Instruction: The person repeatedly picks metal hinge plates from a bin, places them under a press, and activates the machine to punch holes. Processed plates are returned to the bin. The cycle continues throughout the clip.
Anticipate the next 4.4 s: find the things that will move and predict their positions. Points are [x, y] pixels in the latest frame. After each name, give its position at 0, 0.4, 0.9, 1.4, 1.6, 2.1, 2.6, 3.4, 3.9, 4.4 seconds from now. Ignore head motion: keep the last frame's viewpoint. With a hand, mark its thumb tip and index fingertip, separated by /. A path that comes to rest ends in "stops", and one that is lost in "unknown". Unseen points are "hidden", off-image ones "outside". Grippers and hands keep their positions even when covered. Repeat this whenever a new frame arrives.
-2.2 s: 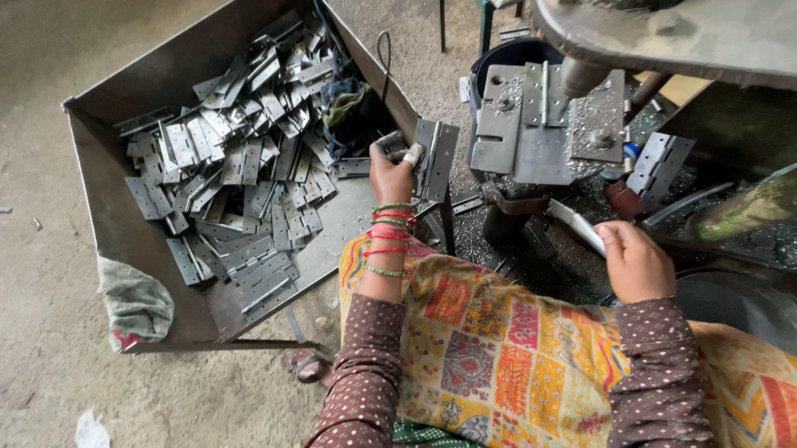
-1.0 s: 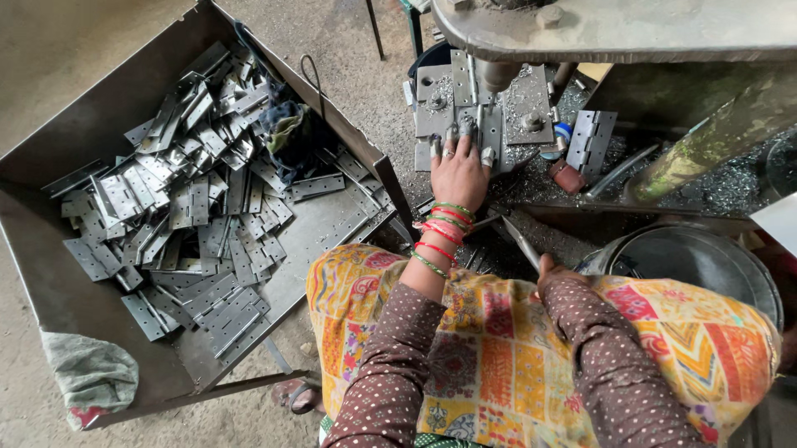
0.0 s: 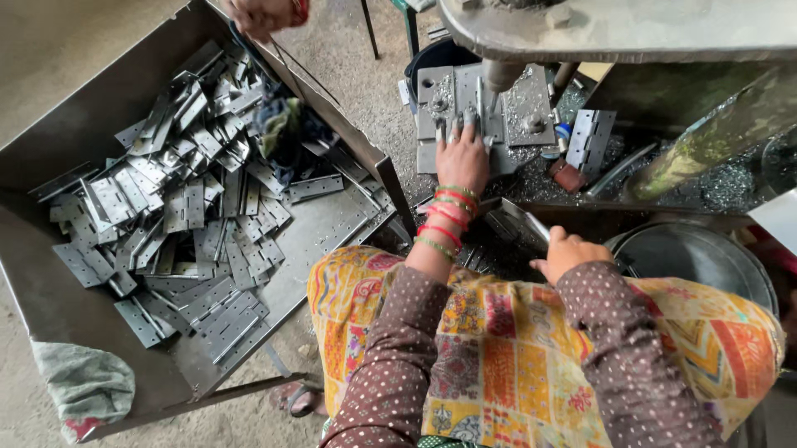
metal press lever handle: [534, 225] [523, 243] [519, 241] [530, 225] [524, 221] [530, 221] [525, 222] [530, 228] [523, 238] [520, 235]
steel hinge plate: [478, 106] [477, 104] [471, 88] [491, 171] [502, 177] [463, 125] [487, 143] [478, 129] [475, 126] [478, 99]
left hand: [482, 145]/[475, 141] [478, 155]/[474, 149] [465, 130]/[465, 131] [483, 198]/[484, 175] [479, 187]/[478, 175] [461, 158]/[439, 126] [504, 171]/[476, 140] [481, 162]/[471, 148] [477, 157]/[471, 144] [476, 153]/[473, 141]
right hand: [538, 268]/[564, 248] [533, 293]/[552, 263] [524, 292]/[545, 256] [541, 230]/[554, 219] [542, 230]/[556, 220] [542, 231]/[557, 221] [537, 233]/[552, 223] [539, 267]/[561, 245] [527, 284]/[553, 253] [524, 289]/[544, 256]

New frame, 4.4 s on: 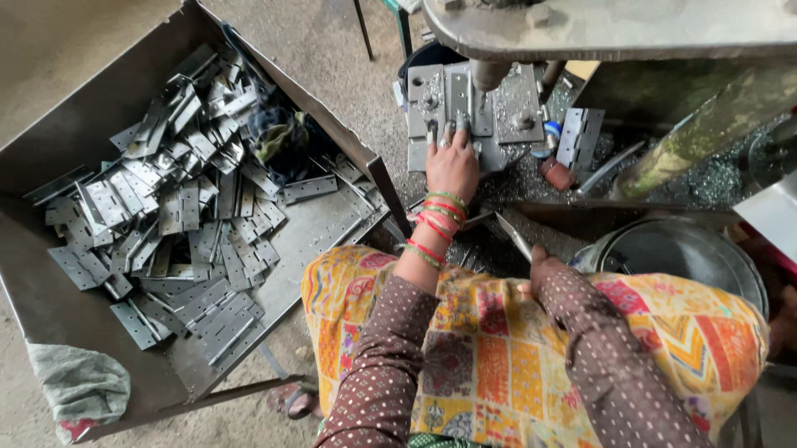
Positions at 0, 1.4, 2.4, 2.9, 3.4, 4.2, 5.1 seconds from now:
metal press lever handle: [514, 236] [528, 219] [514, 217] [524, 224] [513, 241] [514, 235] [512, 242]
steel hinge plate: [470, 103] [466, 86] [466, 86] [466, 86] [467, 85] hidden hidden
steel hinge plate: [310, 189] [322, 187] [375, 135] [473, 149] [471, 138] [463, 124] [464, 96]
left hand: [469, 156]/[466, 144] [321, 187]/[324, 173] [385, 160]/[364, 131] [500, 176]/[466, 164] [483, 156]/[464, 145] [465, 160]/[460, 147] [460, 130]/[459, 129]
right hand: [518, 290]/[538, 257] [549, 230]/[561, 228] [531, 232]/[542, 224] [523, 237]/[538, 220] [527, 294]/[541, 247] [523, 281]/[541, 248] [518, 281]/[539, 245]

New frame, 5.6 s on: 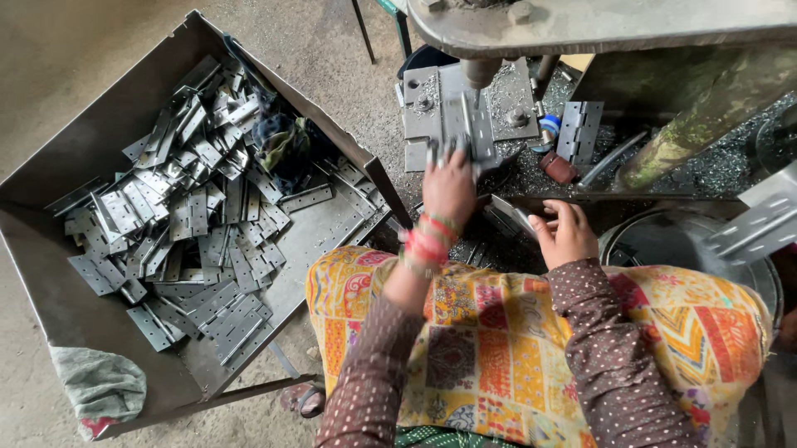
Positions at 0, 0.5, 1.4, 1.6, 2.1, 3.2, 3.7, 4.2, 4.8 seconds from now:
metal press lever handle: [516, 217] [518, 218] [520, 217] [511, 232] [517, 219] [517, 223] [547, 211] [551, 206] [556, 201]
steel hinge plate: [468, 127] [474, 146] [469, 137] [466, 134] [467, 119] [466, 88] stops
left hand: [472, 173]/[468, 163] [474, 157]/[471, 147] [476, 168]/[463, 151] [472, 168]/[461, 155] [470, 152]/[464, 144] [466, 138]/[465, 135] [415, 181]/[408, 161] [271, 263]/[243, 260] [269, 266]/[255, 268]
right hand: [533, 217]/[548, 205] [533, 218]/[548, 210] [522, 232]/[540, 218] [524, 257]/[544, 240] [530, 256]/[547, 231] [525, 268]/[547, 237] [557, 236]/[571, 224] unknown

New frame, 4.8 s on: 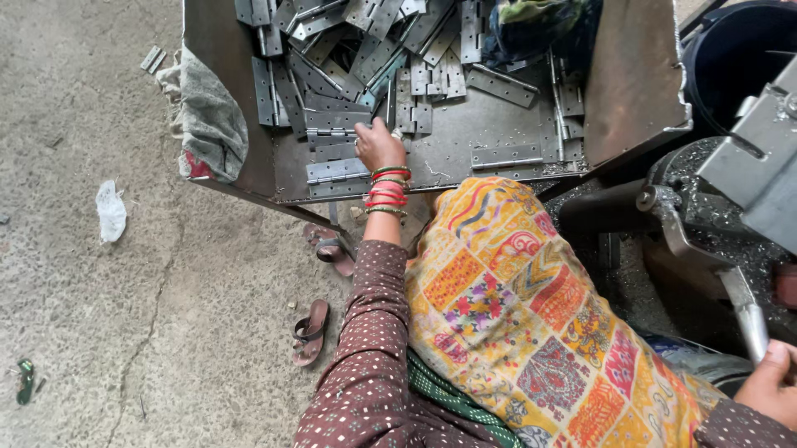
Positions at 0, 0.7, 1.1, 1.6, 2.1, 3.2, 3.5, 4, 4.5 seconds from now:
metal press lever handle: [748, 321] [740, 321] [736, 329] [710, 320] [658, 300] [656, 310] [672, 306] [690, 300] [696, 310]
steel hinge plate: [340, 127] [685, 139] [783, 214] [791, 206] [779, 199] [775, 184] outside outside outside
left hand: [392, 133]/[379, 125] [649, 166]/[659, 158] [749, 277]/[777, 240] [756, 249]/[751, 219] [736, 231]/[733, 213] [729, 224]/[725, 211] [752, 200]/[743, 194] [748, 178]/[737, 178] [748, 184]/[737, 182]
right hand: [770, 363]/[767, 358] [750, 346]/[755, 349] [740, 344]/[751, 347] [693, 343]/[726, 340] [633, 352]/[671, 338] [624, 354]/[669, 342] [640, 349]/[687, 339] [643, 355]/[692, 343] [671, 338]/[700, 334]

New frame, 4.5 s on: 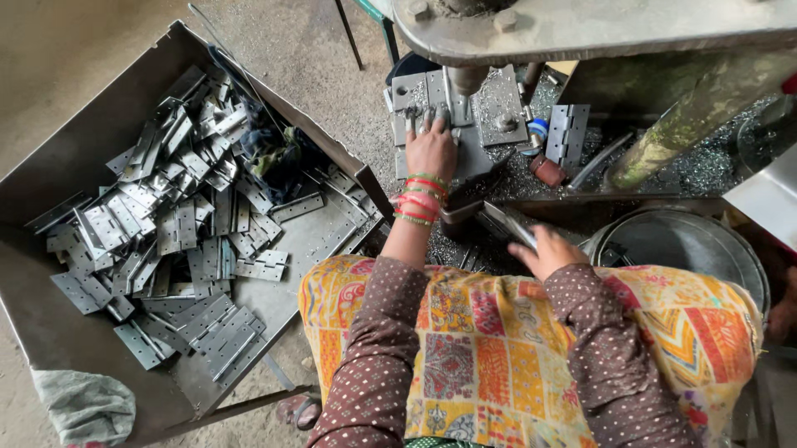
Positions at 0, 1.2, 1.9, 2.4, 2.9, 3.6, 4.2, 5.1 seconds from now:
steel hinge plate: [448, 98] [461, 156] [459, 146] [456, 141] [455, 121] [460, 111] [457, 112] hidden
left hand: [448, 142]/[448, 144] [474, 186]/[451, 170] [462, 169]/[452, 152] [460, 174]/[451, 160] [461, 158]/[452, 148] [461, 158]/[457, 146] [459, 163]/[455, 155] [270, 268]/[258, 253]
right hand: [516, 257]/[534, 238] [521, 223]/[535, 214] [523, 275]/[540, 242] [515, 288]/[531, 241] [518, 291]/[534, 248] [520, 286]/[539, 244] [523, 285]/[540, 253] unknown

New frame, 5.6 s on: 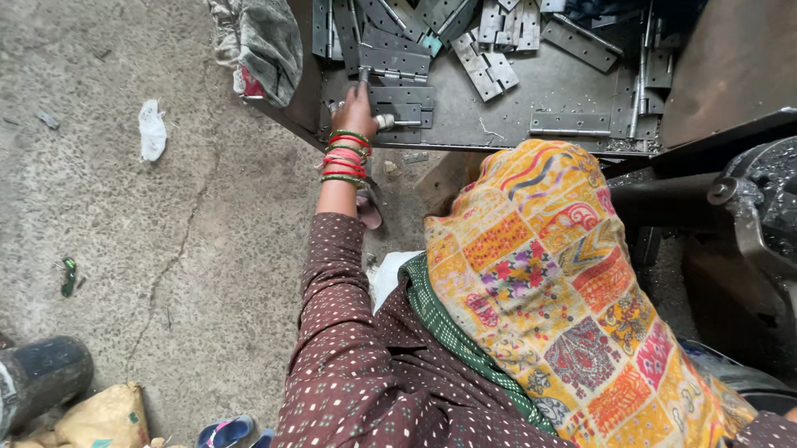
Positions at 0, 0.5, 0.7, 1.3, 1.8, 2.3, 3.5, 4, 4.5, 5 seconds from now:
metal press lever handle: hidden outside [781, 339] outside [791, 362] [703, 328] [716, 326] [705, 321] [704, 324] outside
steel hinge plate: [401, 119] [400, 127] [546, 121] outside outside outside outside outside outside outside
left hand: [382, 118]/[362, 80] [377, 123]/[402, 105] [477, 109]/[516, 84] outside outside outside outside outside outside outside

